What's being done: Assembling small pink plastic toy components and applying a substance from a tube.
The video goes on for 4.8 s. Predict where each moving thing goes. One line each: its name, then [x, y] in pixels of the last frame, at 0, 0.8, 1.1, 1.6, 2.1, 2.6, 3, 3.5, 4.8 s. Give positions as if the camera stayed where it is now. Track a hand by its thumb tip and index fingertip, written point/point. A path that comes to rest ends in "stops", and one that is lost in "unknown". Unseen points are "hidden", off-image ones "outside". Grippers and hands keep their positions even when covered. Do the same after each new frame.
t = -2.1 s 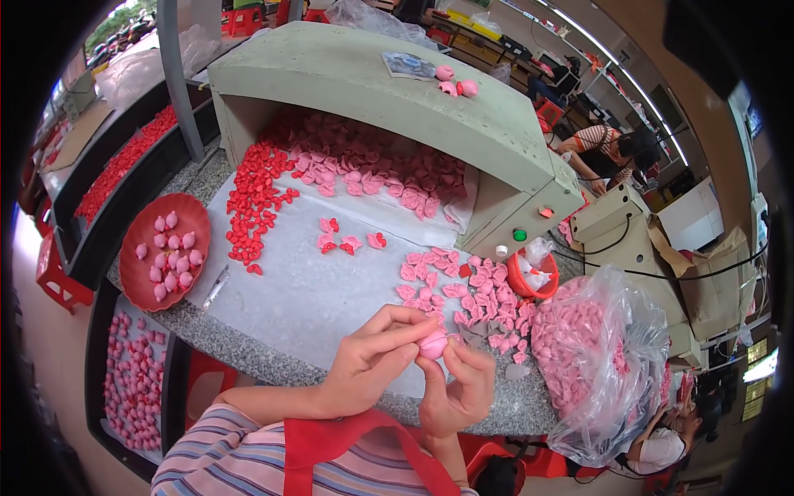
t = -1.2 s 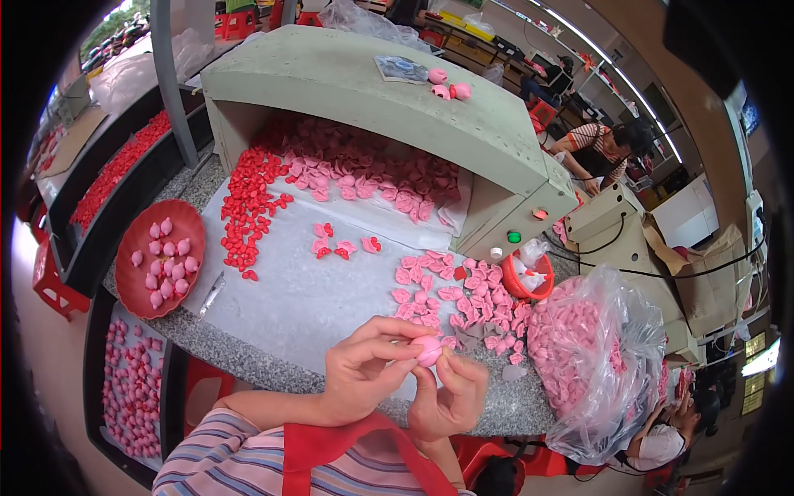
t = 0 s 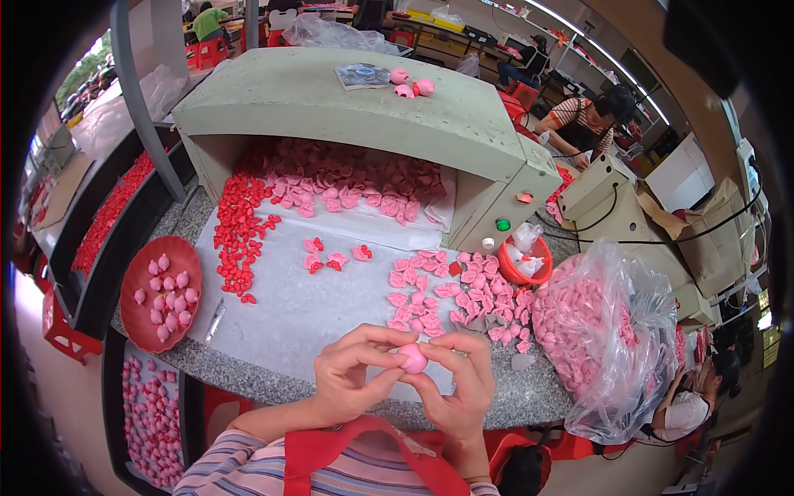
round pink toy with red feet: [411, 358] [420, 343] [407, 337] [399, 340] [412, 344] [404, 355] [391, 335] [399, 335] [387, 292]
left hand: [399, 369]/[403, 361] [408, 356]/[411, 339] [394, 348]/[396, 327] [385, 348]/[384, 330] [402, 355]/[403, 330] [410, 373]/[413, 341] [378, 335]/[400, 317] [390, 341]/[408, 318] [388, 302]/[395, 283]
right hand: [405, 371]/[427, 347] [419, 355]/[432, 335] [404, 353]/[422, 326] [408, 356]/[414, 330] [425, 347]/[428, 333] [412, 355]/[415, 348] [390, 359]/[417, 345] [401, 351]/[421, 335] [389, 307]/[405, 286]

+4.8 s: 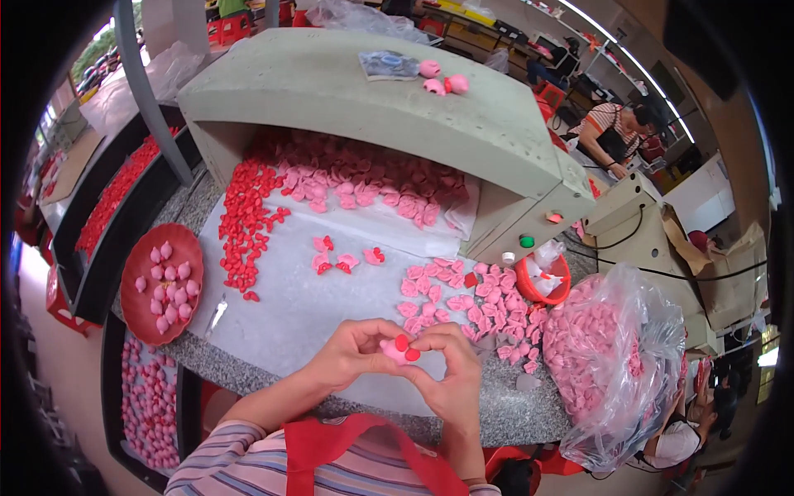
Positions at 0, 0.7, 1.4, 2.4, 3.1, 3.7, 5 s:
round pink toy with red feet: [398, 350] [385, 346] [389, 348] [393, 361] [392, 348] [410, 350] [477, 355]
left hand: [398, 362]/[408, 338] [381, 358]/[394, 339] [369, 355]/[398, 343] [400, 382]/[400, 350] [385, 364]/[398, 341] [398, 362]/[414, 338] [474, 370]/[470, 340]
right hand: [399, 366]/[420, 346] [383, 361]/[398, 344] [389, 366]/[408, 363] [400, 370]/[407, 362] [388, 366]/[398, 350] [406, 365]/[415, 341] [476, 362]/[475, 351]

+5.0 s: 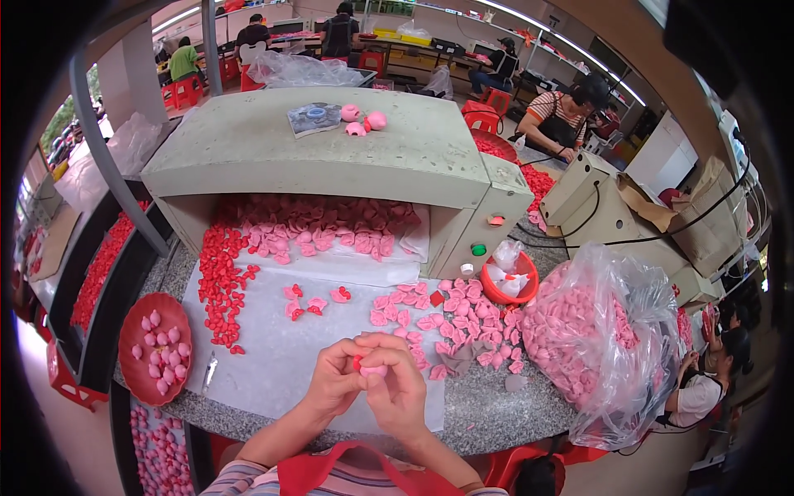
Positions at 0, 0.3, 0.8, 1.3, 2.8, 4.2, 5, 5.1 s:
round pink toy with red feet: [370, 366] [355, 375] [298, 380] [498, 398] [299, 417] [309, 402] [313, 380] [312, 377]
left hand: [368, 378]/[365, 354] [357, 384]/[350, 360] [308, 400]/[300, 371] [485, 399]/[482, 376] [283, 407]/[315, 396] [304, 405]/[306, 394] [294, 370]/[321, 371] [293, 366]/[319, 371]
right hand: [367, 372]/[366, 363] [352, 381]/[350, 370] [298, 386]/[296, 376] [508, 407]/[513, 403] [301, 427]/[300, 405] [313, 405]/[312, 397] [315, 402]/[324, 376] [316, 401]/[325, 376]

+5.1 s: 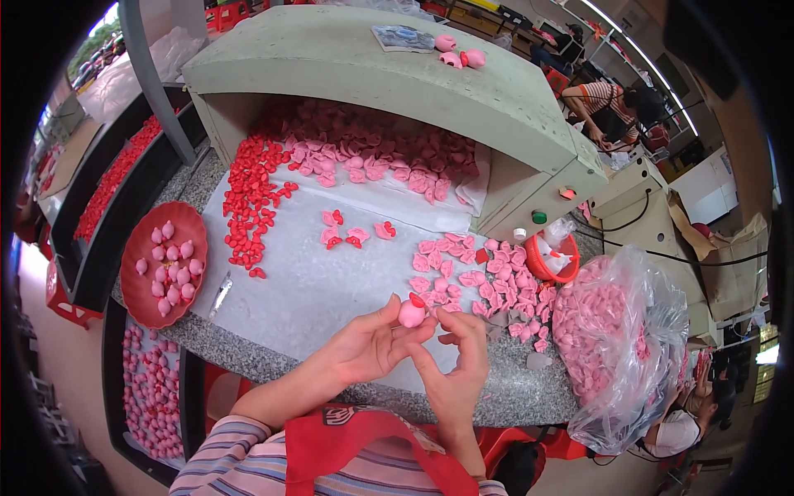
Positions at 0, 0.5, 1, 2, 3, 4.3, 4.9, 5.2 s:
round pink toy with red feet: [412, 312] [390, 326] [382, 334] hidden hidden hidden hidden hidden
pink toy half with red feet: [385, 229] [385, 229] [385, 229] [385, 229] [497, 345] [410, 329] [413, 331] [415, 336]
translucent glue bottle: [538, 361] [538, 361] [538, 361] [538, 361] [538, 361] [452, 403] [445, 398] [444, 398]
left hand: [389, 294]/[422, 305] [373, 316]/[403, 315] [356, 319]/[400, 330] [172, 265]/[153, 255] [488, 345]/[490, 326] [390, 315]/[416, 308] [394, 320]/[417, 309] [395, 324]/[420, 313]
right hand: [413, 345]/[441, 311] [391, 345]/[410, 327] [386, 351]/[399, 329] [373, 288]/[385, 261] [503, 355]/[514, 346] [430, 398]/[459, 378] [428, 390]/[446, 373] [428, 390]/[448, 375]

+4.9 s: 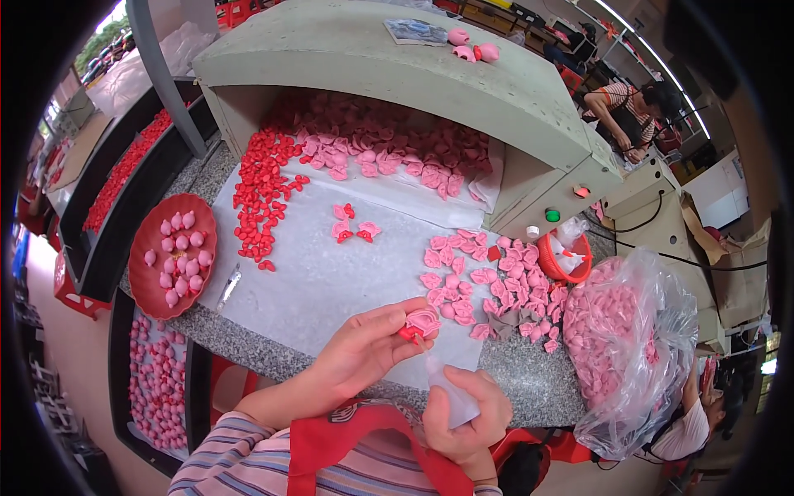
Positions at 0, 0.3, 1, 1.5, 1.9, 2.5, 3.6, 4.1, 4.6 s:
pink toy half with red feet: [419, 325] [422, 330] [430, 335] [441, 337] [449, 337] [453, 337] hidden hidden hidden
translucent glue bottle: [452, 396] [451, 395] [449, 396] [455, 394] [463, 392] [466, 390] [473, 389] [471, 390] hidden
left hand: [400, 312]/[425, 302] [401, 316]/[427, 307] [408, 320]/[434, 311] [415, 320]/[440, 312] [426, 325]/[447, 312] [426, 326]/[447, 311] unknown
right hand: [433, 387]/[453, 369] [434, 387]/[454, 371] [442, 390]/[461, 374] [459, 393]/[475, 374] [473, 385]/[492, 371] [486, 384]/[503, 370] stops

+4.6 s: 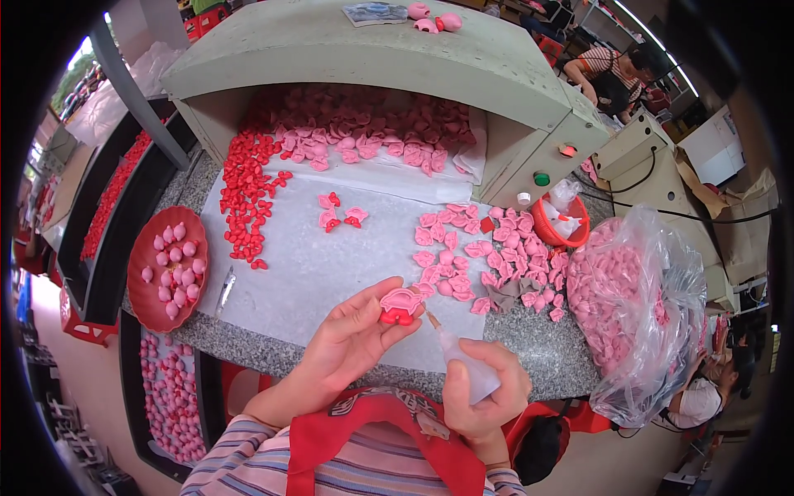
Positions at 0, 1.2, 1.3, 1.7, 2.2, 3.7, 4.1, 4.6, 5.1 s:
translucent glue bottle: hidden [450, 378] [448, 380] [435, 384] [439, 386] [438, 387] [435, 383] [443, 382] hidden

